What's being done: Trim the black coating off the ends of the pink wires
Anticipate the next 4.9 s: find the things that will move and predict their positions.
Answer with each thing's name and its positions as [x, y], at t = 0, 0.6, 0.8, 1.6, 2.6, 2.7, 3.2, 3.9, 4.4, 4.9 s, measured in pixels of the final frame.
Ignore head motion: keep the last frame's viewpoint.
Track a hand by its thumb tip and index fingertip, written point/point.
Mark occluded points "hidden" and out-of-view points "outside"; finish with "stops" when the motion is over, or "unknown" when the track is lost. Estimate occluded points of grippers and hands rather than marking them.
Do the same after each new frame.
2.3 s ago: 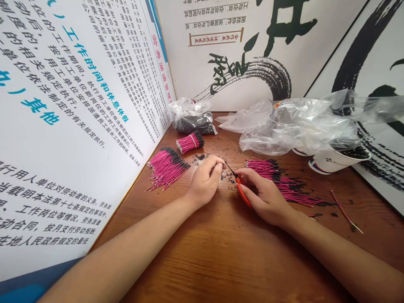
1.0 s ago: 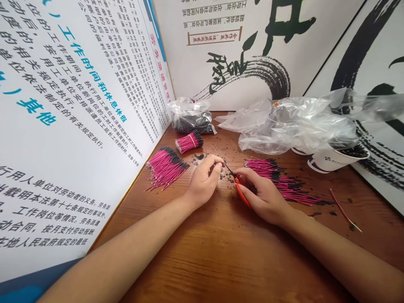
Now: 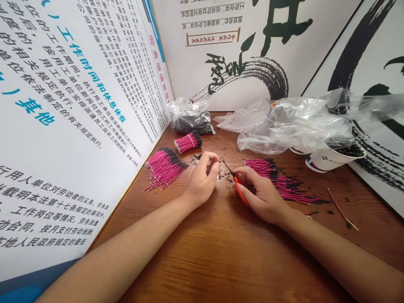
orange-handled cutters: [236, 181] [237, 180] [236, 180] [236, 181] [237, 180] [237, 180] [237, 180] [243, 177] [262, 169] [255, 168]
pink wire with black tip: [219, 162] [220, 162] [220, 161] [220, 162] [220, 163] [220, 163] [222, 169] hidden hidden hidden
left hand: [219, 163]/[219, 165] [219, 164]/[221, 164] [219, 164]/[221, 163] [220, 164]/[221, 166] [221, 164]/[221, 167] [221, 164]/[221, 167] [225, 174]/[222, 174] [187, 166]/[187, 168] [253, 195]/[249, 194] [212, 191]/[212, 195]
right hand: [236, 184]/[232, 178] [236, 184]/[233, 175] [236, 183]/[233, 176] [235, 183]/[231, 177] [237, 184]/[231, 176] [237, 183]/[233, 176] [236, 183]/[233, 176] [241, 177]/[237, 171] [259, 165]/[258, 159] [252, 166]/[250, 162]

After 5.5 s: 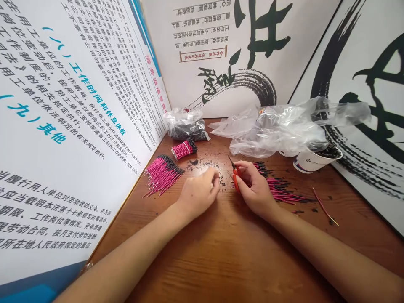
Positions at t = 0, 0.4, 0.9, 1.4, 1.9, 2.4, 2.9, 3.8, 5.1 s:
orange-handled cutters: [235, 173] [228, 181] [227, 183] [226, 184] [226, 185] [224, 181] [222, 184] [224, 188] [224, 189]
pink wire with black tip: [218, 176] [212, 174] [214, 177] [212, 174] [212, 172] [211, 168] [211, 169] stops
left hand: [216, 180]/[216, 181] [211, 175]/[211, 177] [213, 178]/[214, 181] [210, 174]/[214, 177] [209, 172]/[213, 175] [209, 168]/[212, 172] stops
right hand: [234, 176]/[232, 167] [227, 185]/[226, 176] [228, 186]/[225, 177] [228, 187]/[222, 177] [228, 188]/[221, 179] [227, 184]/[220, 177] [225, 189]/[219, 177] [226, 191]/[219, 179] [226, 192]/[220, 181]

